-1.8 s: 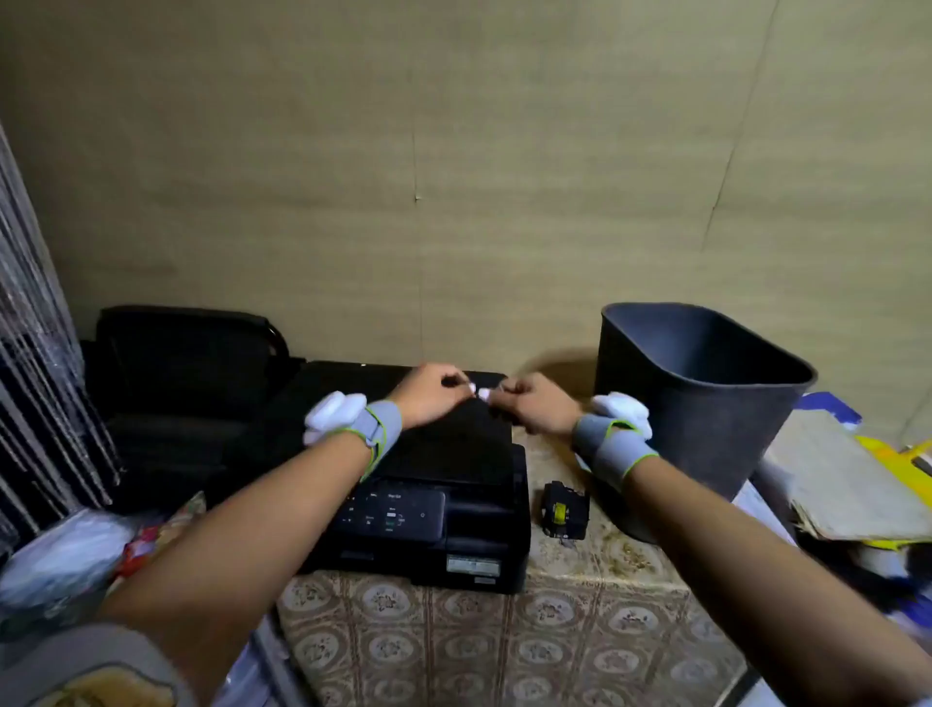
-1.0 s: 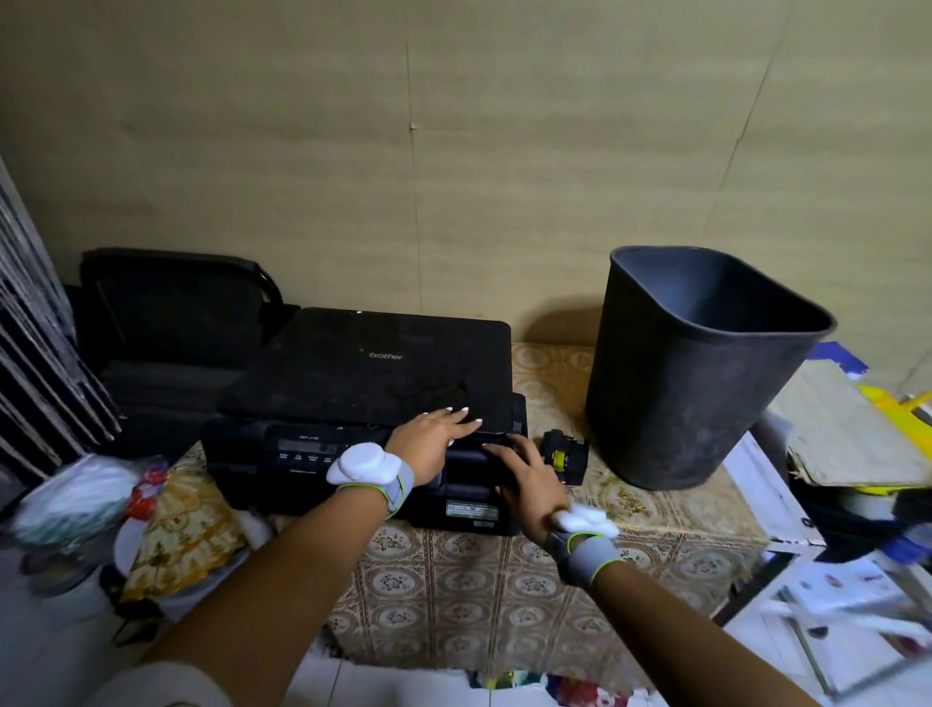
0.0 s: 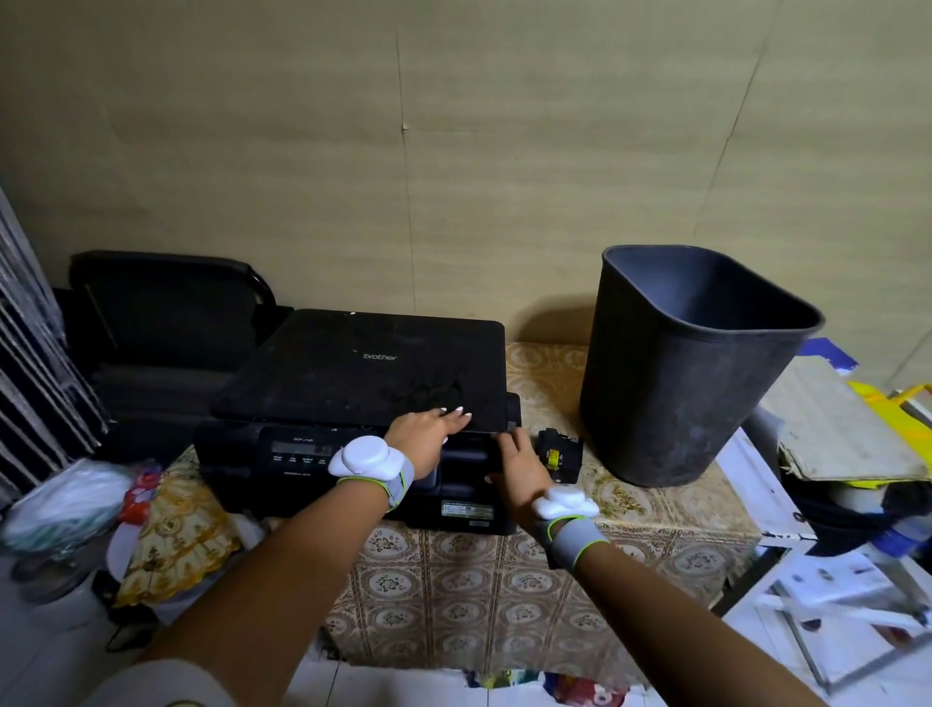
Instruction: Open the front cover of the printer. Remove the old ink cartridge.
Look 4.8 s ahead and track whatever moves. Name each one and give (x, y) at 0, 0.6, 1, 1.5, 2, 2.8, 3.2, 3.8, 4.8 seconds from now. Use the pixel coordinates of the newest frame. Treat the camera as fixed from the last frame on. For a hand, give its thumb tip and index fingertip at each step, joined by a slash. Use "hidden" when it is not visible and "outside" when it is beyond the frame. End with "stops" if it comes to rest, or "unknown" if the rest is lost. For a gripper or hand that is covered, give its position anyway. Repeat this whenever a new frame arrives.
black printer front cover: (472, 497) (471, 497) (473, 499) (472, 499) (472, 501) (473, 564) (474, 575) stops
left hand: (441, 424)/(473, 400) (438, 428)/(473, 401) (468, 458)/(469, 402) (466, 456)/(469, 403) (469, 458)/(470, 402) (465, 447)/(470, 400) stops
right hand: (491, 477)/(492, 441) (497, 495)/(506, 465) (506, 497)/(509, 469) (507, 492)/(511, 475) (499, 509)/(510, 471) (510, 588)/(508, 562) (511, 608)/(505, 572) (480, 532)/(494, 527) (467, 489)/(497, 505)

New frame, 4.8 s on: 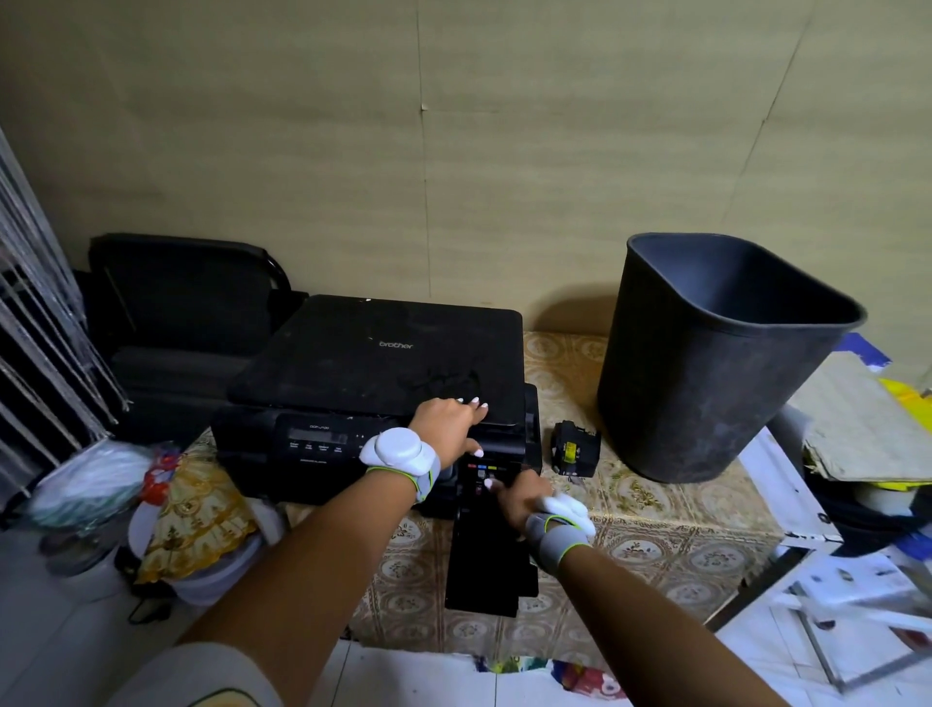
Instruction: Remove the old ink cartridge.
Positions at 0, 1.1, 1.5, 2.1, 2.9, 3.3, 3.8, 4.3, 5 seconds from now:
ink cartridge with cyan label: (488, 485) (496, 497) (512, 455) (470, 384) (460, 390) stops
ink cartridge with magenta label: (479, 487) (479, 487) (479, 487) (479, 487) (479, 487) (479, 487) (478, 482) (479, 492) (485, 449)
left hand: (481, 440)/(489, 391) (481, 441)/(488, 392) (463, 405)/(474, 381) (431, 414)/(437, 381) (441, 416)/(426, 404) (441, 415)/(426, 404) (442, 414)/(427, 403) (441, 413)/(426, 401) (439, 412)/(429, 393)
right hand: (482, 481)/(512, 498) (490, 521)/(511, 519) (512, 468)/(530, 465) (479, 381)/(502, 396) (478, 473)/(494, 494) (472, 472)/(497, 494) (471, 481)/(494, 494) (466, 505)/(490, 505) (507, 453)/(518, 456)

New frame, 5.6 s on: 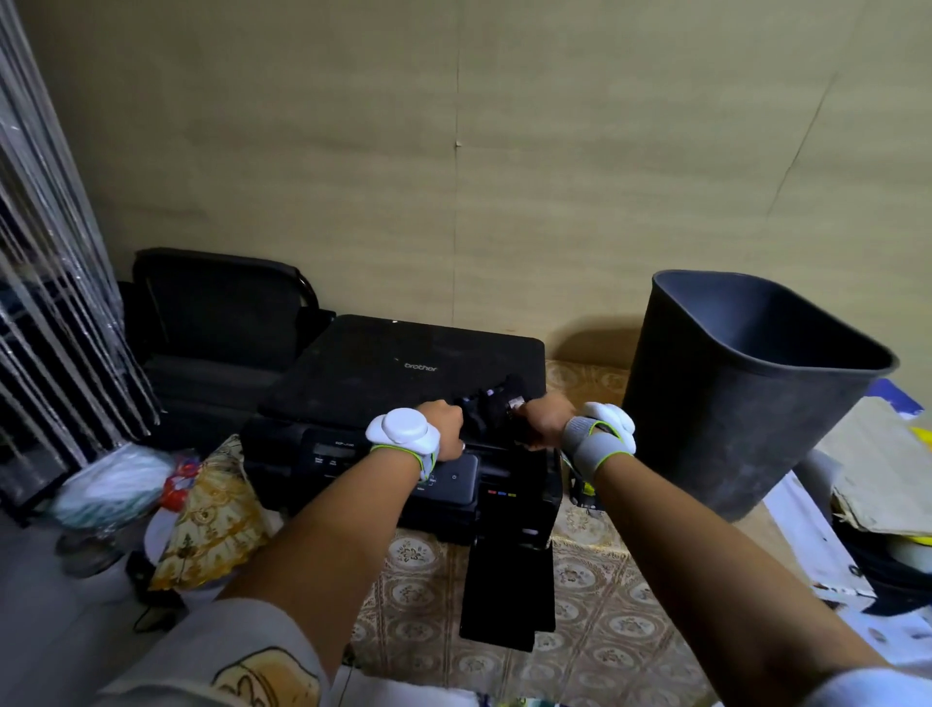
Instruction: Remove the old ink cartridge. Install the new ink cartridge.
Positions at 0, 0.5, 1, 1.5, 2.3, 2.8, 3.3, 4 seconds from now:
ink cartridge with yellow label: (582, 491) (582, 491) (582, 491) (582, 491) (599, 473) (590, 468) (592, 465) (619, 464)
left hand: (457, 438)/(447, 426) (462, 442)/(447, 426) (462, 439)/(450, 420) (508, 401)/(510, 389) (583, 448)/(594, 431) (567, 450)/(580, 433) (570, 450)/(582, 433) (574, 451)/(587, 423)
right hand: (517, 414)/(518, 418) (511, 407)/(517, 411) (517, 414)/(517, 412) (578, 434)/(577, 440) (604, 499)/(606, 463) (576, 484)/(594, 462) (575, 490)/(597, 463) (609, 481)/(624, 436)

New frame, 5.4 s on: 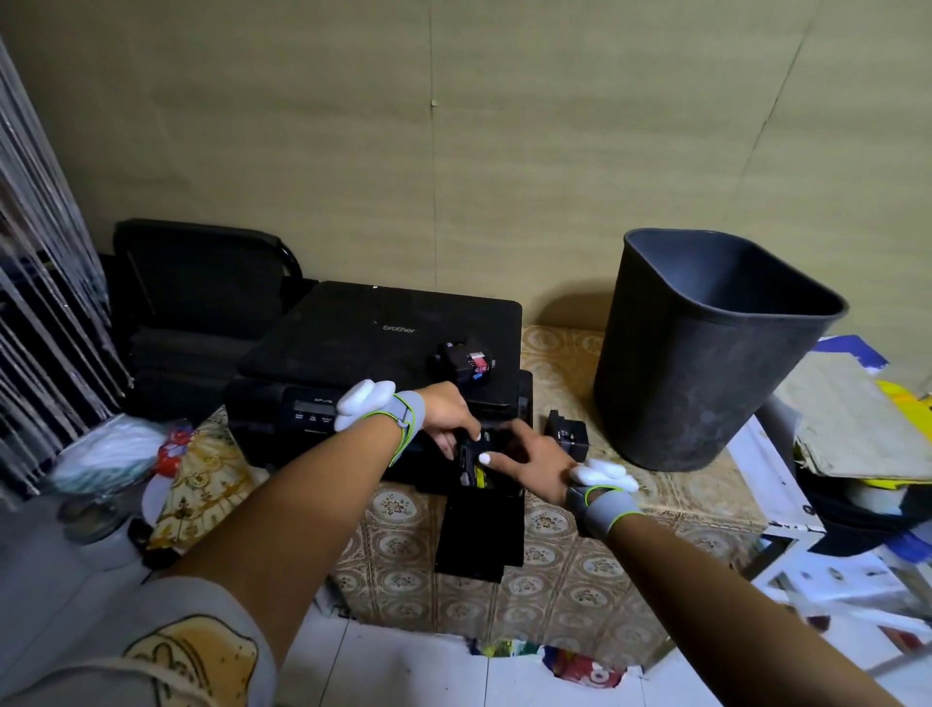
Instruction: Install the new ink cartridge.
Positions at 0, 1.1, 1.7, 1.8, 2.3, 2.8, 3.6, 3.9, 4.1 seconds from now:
left hand: (471, 438)/(469, 435) (488, 435)/(465, 449) (476, 408)/(496, 389) (475, 408)/(497, 388) (473, 400)/(500, 386) (481, 394)/(498, 391) stops
right hand: (480, 456)/(495, 431) (485, 498)/(500, 496) (480, 502)/(494, 514) (479, 500)/(493, 513) (483, 472)/(492, 478) (493, 475)/(497, 480) (498, 477)/(497, 481) (495, 468)/(497, 472) (499, 470)/(496, 471)

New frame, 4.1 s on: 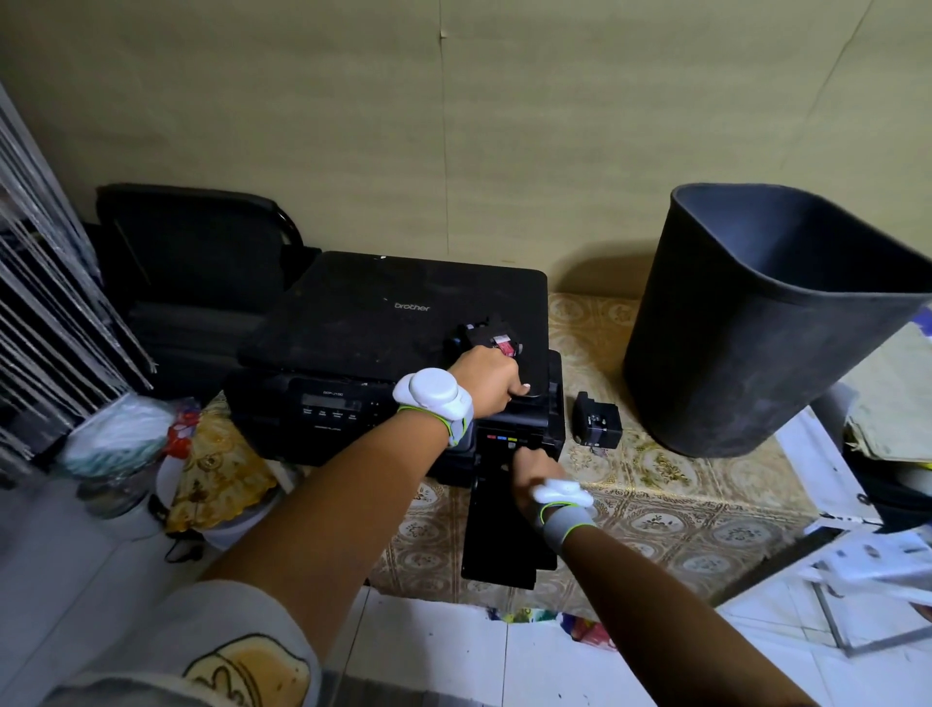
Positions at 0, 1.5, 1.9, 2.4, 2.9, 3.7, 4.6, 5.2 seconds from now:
black ink cartridge: (597, 423) (592, 412) (591, 412) (596, 394) (572, 396) (540, 458) (533, 478) (535, 482)
left hand: (504, 385)/(521, 387) (567, 381)/(569, 360) (568, 383)/(570, 362) (558, 379)/(571, 343) (540, 396)/(575, 348) (511, 445)/(549, 410) (514, 421)/(544, 400) (516, 403)/(542, 382)
right hand: (526, 466)/(522, 466) (574, 429)/(616, 410) (583, 408)/(614, 409) (593, 407)/(626, 376) (578, 390)/(587, 376) (541, 463)/(551, 452) (516, 510)/(554, 492) (518, 510)/(563, 496)

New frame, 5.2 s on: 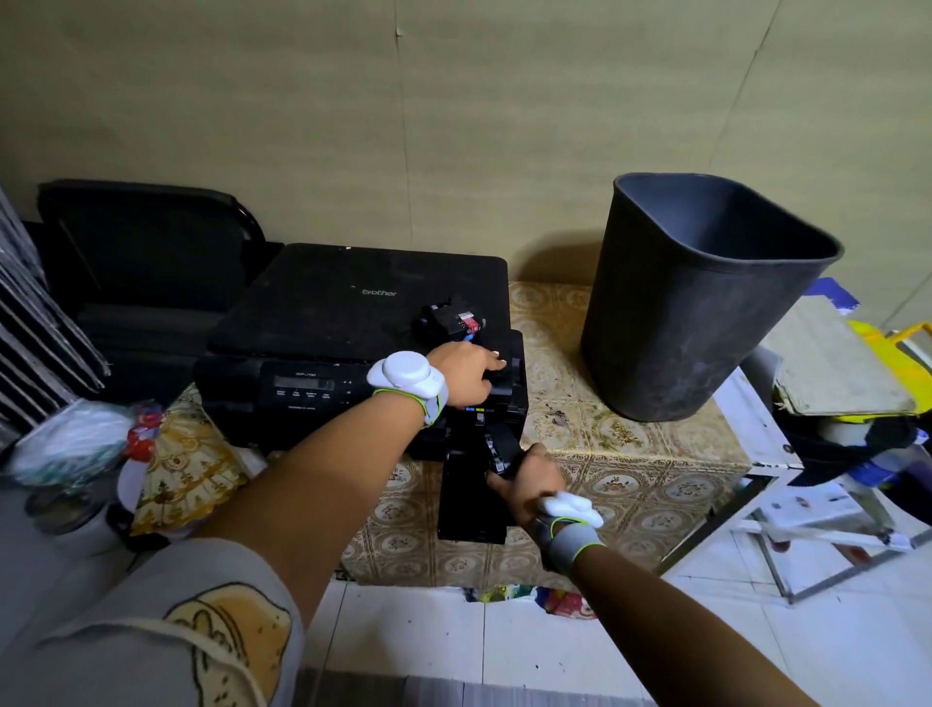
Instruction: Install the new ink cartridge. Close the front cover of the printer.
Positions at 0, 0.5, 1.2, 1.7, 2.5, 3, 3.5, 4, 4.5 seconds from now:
black printer front cover: (473, 504) (473, 504) (473, 504) (473, 504) (478, 499) (484, 471) (478, 437) stops
black ink cartridge: (502, 448) (502, 433) (502, 430) (502, 428) (502, 432) (502, 432) hidden hidden hidden
left hand: (482, 373)/(505, 355) (484, 368)/(501, 359) (487, 376)/(498, 361) (493, 375)/(493, 366) (477, 398)/(500, 355) (474, 392)/(501, 354) (483, 414)/(482, 347) (451, 399)/(476, 343) (456, 391)/(478, 340)
right hand: (487, 474)/(529, 459) (480, 450)/(526, 447) (493, 434)/(527, 437) (491, 433)/(522, 429) (516, 477)/(526, 481) (519, 468)/(521, 487) (532, 418)/(528, 425) (498, 420)/(520, 368) (491, 406)/(493, 369)

